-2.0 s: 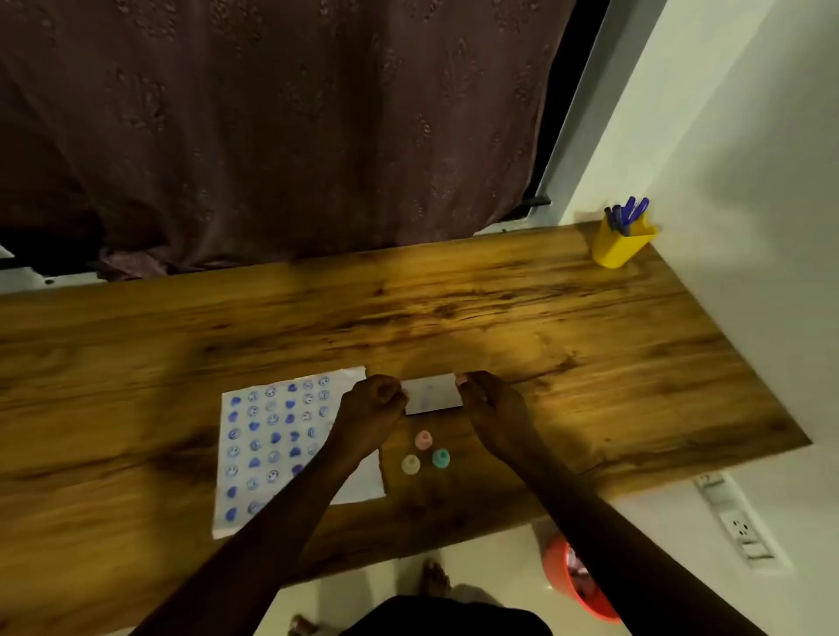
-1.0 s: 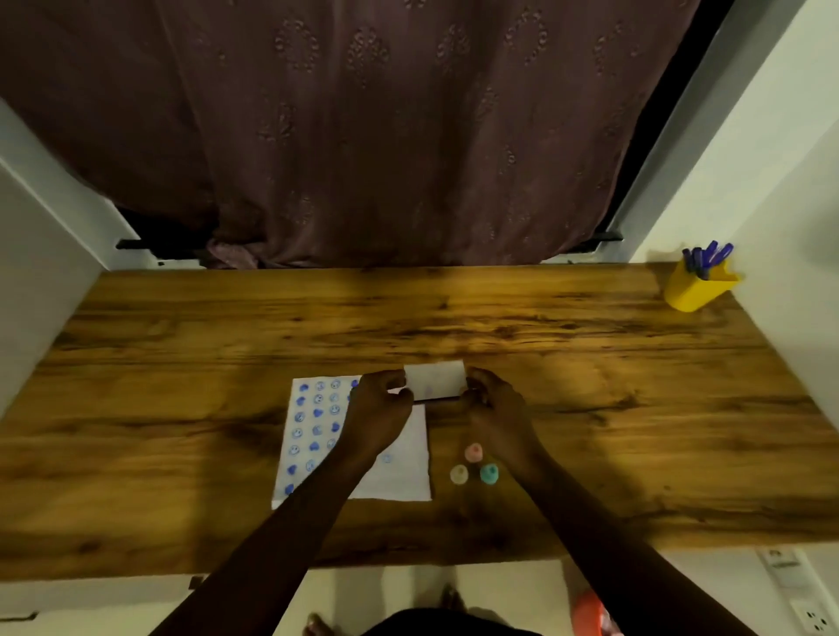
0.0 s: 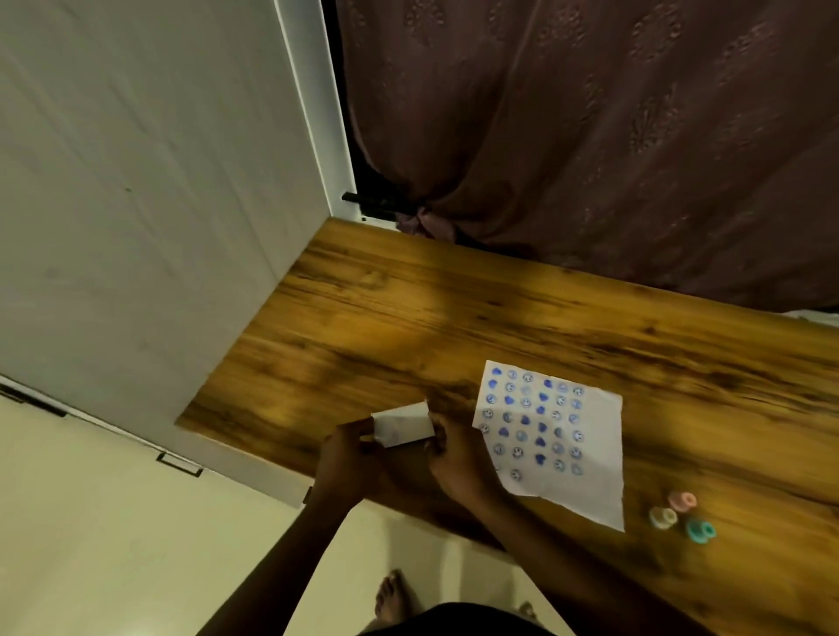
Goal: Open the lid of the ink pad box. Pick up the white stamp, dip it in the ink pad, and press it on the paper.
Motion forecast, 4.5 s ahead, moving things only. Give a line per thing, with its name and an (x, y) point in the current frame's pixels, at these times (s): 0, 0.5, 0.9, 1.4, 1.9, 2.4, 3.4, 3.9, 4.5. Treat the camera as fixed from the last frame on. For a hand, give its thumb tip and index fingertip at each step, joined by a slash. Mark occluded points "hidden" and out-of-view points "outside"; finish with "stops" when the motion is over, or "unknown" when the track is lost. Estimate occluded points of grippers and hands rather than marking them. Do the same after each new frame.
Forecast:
white stamp: (662, 518) (662, 518) (662, 518) (662, 518) (662, 518) (662, 518) (664, 517) (646, 480) (576, 447)
left hand: (375, 447)/(378, 424) (395, 449)/(401, 413) (397, 444)/(401, 413) (380, 409)/(392, 408) (379, 387)/(391, 374) (400, 389)/(398, 372) (628, 473)/(626, 457) (638, 486)/(651, 464) (564, 458)/(581, 428)
right hand: (427, 441)/(429, 409) (430, 438)/(434, 405) (422, 435)/(436, 401) (434, 423)/(440, 404) (435, 429)/(442, 401) (441, 430)/(447, 407) (681, 533)/(665, 507) (668, 489)/(669, 484) (590, 444)/(582, 442)

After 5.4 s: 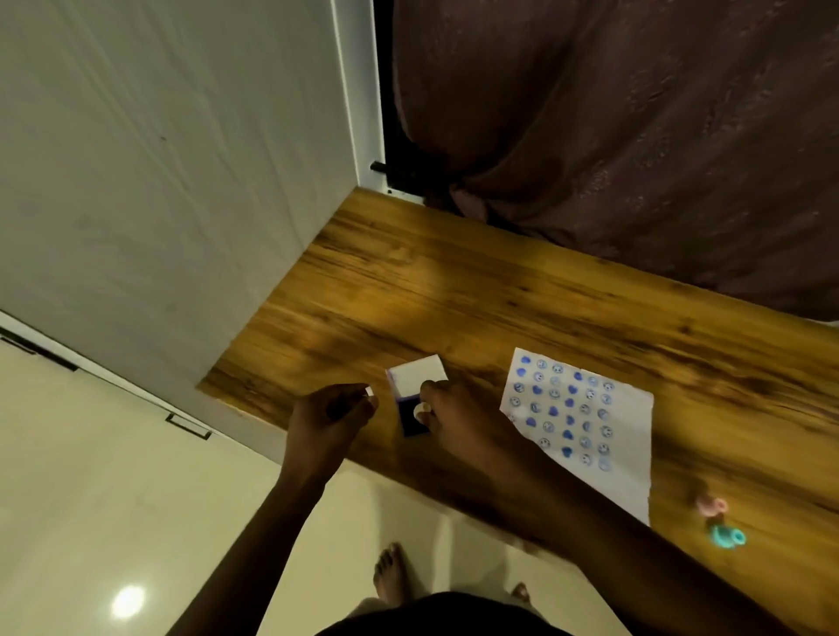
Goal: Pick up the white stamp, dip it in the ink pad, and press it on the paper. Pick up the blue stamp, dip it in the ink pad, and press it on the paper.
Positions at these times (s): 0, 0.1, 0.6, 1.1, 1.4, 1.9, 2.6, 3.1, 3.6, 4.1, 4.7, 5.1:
white stamp: (422, 412) (417, 416) (417, 418) (431, 407) (531, 439) (573, 469) (567, 469) (621, 445) (674, 471) (738, 496) (798, 537) (796, 539)
white stamp cap: (370, 392) (365, 393) (374, 394) (399, 397) (447, 412) (487, 424) (500, 423) (539, 435) (652, 463) (714, 487) hidden hidden
left hand: (373, 401)/(372, 390) (368, 401)/(365, 391) (376, 400)/(374, 395) (401, 411)/(401, 397) (449, 425)/(448, 410) (486, 438)/(492, 421) (501, 435)/(500, 426) (541, 451)/(541, 428) (639, 477)/(670, 459) (707, 501)/(727, 477) (720, 505)/(736, 491) (723, 512)/(740, 499)
right hand: (419, 411)/(421, 395) (416, 422)/(415, 398) (417, 418)/(416, 393) (428, 407)/(433, 396) (523, 442)/(530, 434) (565, 471)/(572, 464) (558, 469)/(566, 453) (617, 440)/(619, 446) (665, 476)/(663, 460) (738, 496)/(721, 493) (796, 535)/(792, 523) (791, 543)/(788, 520)

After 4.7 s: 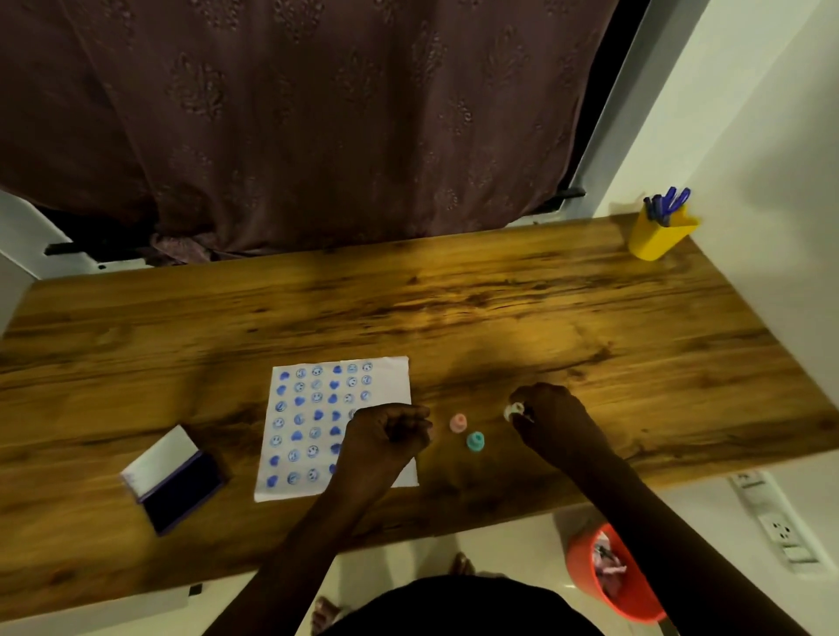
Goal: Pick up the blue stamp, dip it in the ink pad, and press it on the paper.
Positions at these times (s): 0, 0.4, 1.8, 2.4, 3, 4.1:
blue stamp: (475, 441) (475, 441) (377, 435) (219, 462) (201, 478) (272, 450)
left hand: (432, 429)/(431, 412) (438, 432)/(438, 417) (338, 453)/(343, 437) (141, 511)/(145, 495) (73, 549)/(85, 536) (190, 496)/(184, 481)
right hand: (512, 410)/(512, 401) (514, 418)/(512, 399) (374, 447)/(368, 426) (203, 472)/(215, 461) (181, 484)/(189, 466) (256, 459)/(266, 449)

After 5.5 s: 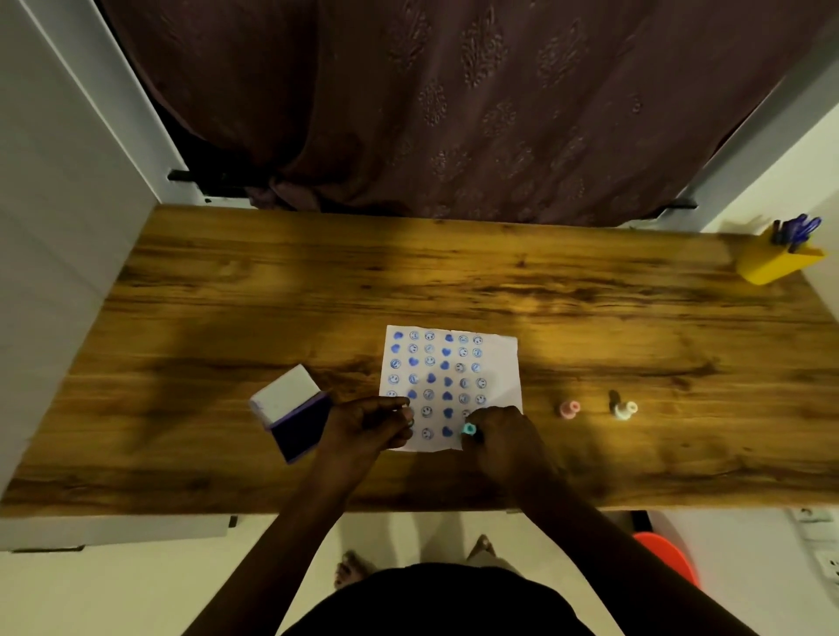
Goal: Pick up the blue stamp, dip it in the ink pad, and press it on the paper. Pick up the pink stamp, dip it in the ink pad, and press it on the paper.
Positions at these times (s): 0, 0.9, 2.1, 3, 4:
blue stamp: (469, 429) (536, 407) (645, 433) hidden (639, 435)
pink stamp: (569, 409) (569, 409) (569, 409) (569, 409) (470, 399)
left hand: (408, 415)/(407, 402) (515, 418)/(519, 393) (581, 423)/(583, 403) (557, 413)/(556, 396) (469, 409)/(473, 391)
right hand: (463, 434)/(467, 420) (542, 415)/(536, 398) (642, 439)/(648, 434) (611, 423)/(619, 403) (479, 386)/(477, 398)

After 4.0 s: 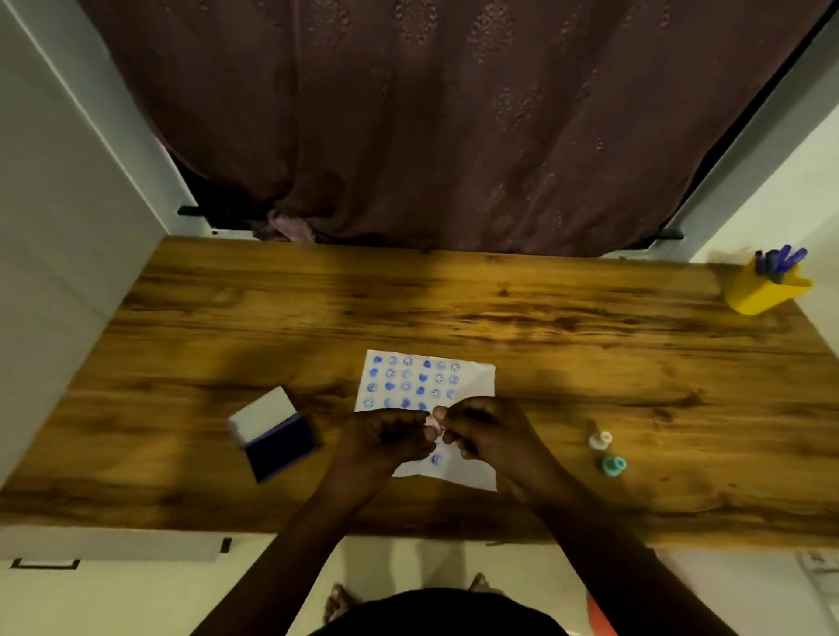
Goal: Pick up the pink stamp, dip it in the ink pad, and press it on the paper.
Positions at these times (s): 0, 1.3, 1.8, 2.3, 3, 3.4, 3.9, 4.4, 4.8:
pink stamp: (437, 422) (292, 432) (294, 427) (461, 443) (461, 458) (461, 457) (506, 430) (533, 491) (554, 491)
left hand: (430, 431)/(434, 413) (222, 454)/(223, 439) (255, 446)/(259, 435) (348, 457)/(348, 445) (386, 452)/(384, 442) (397, 443)/(394, 425) (431, 458)/(426, 439) (519, 498)/(519, 476) (546, 499)/(543, 479)
right hand: (438, 409)/(438, 421) (290, 440)/(294, 439) (292, 428)/(293, 417) (456, 445)/(462, 448) (453, 458)/(460, 452) (450, 459)/(464, 442) (503, 426)/(509, 436) (542, 492)/(537, 478) (571, 476)/(561, 482)

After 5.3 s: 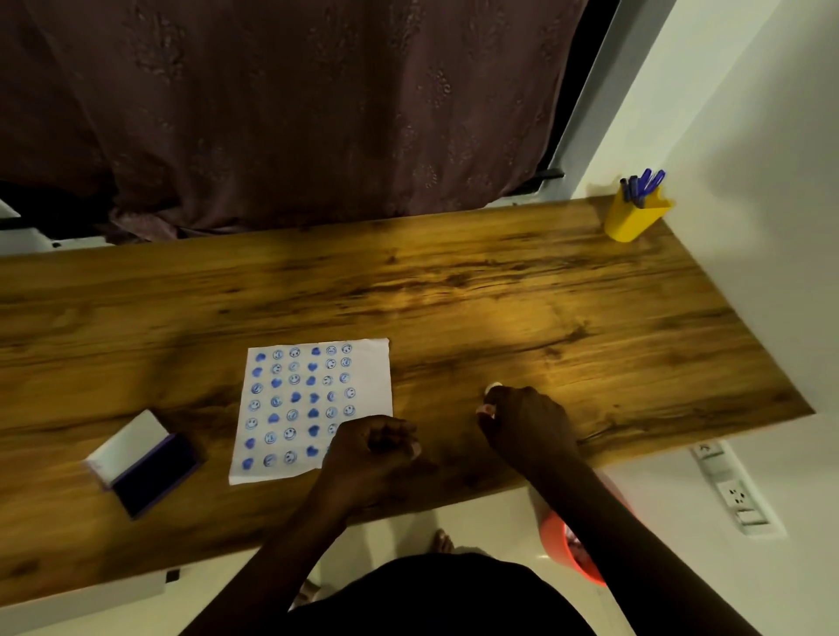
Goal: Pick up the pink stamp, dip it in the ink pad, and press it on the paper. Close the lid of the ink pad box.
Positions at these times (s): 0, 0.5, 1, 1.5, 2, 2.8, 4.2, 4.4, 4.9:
ink pad box with white lid: (142, 463) (142, 463) (142, 463) (142, 463) (142, 463) (145, 459) (172, 481) stops
pink stamp: (488, 410) (479, 409) (475, 411) stops
left hand: (420, 447)/(416, 429) (403, 447)/(400, 430) (322, 416)/(324, 405) (181, 454)/(184, 449) (55, 495)/(61, 483) (67, 485)/(84, 464) (123, 517)/(115, 506) (134, 521)/(116, 502) (135, 526)/(122, 503)
right hand: (482, 407)/(492, 404) (472, 407)/(485, 406) (401, 384)/(405, 382) (244, 416)/(244, 414) (154, 429)/(162, 419) (155, 416)/(145, 411) (185, 471)/(190, 445) (190, 469)/(194, 445) (198, 470)/(199, 463)

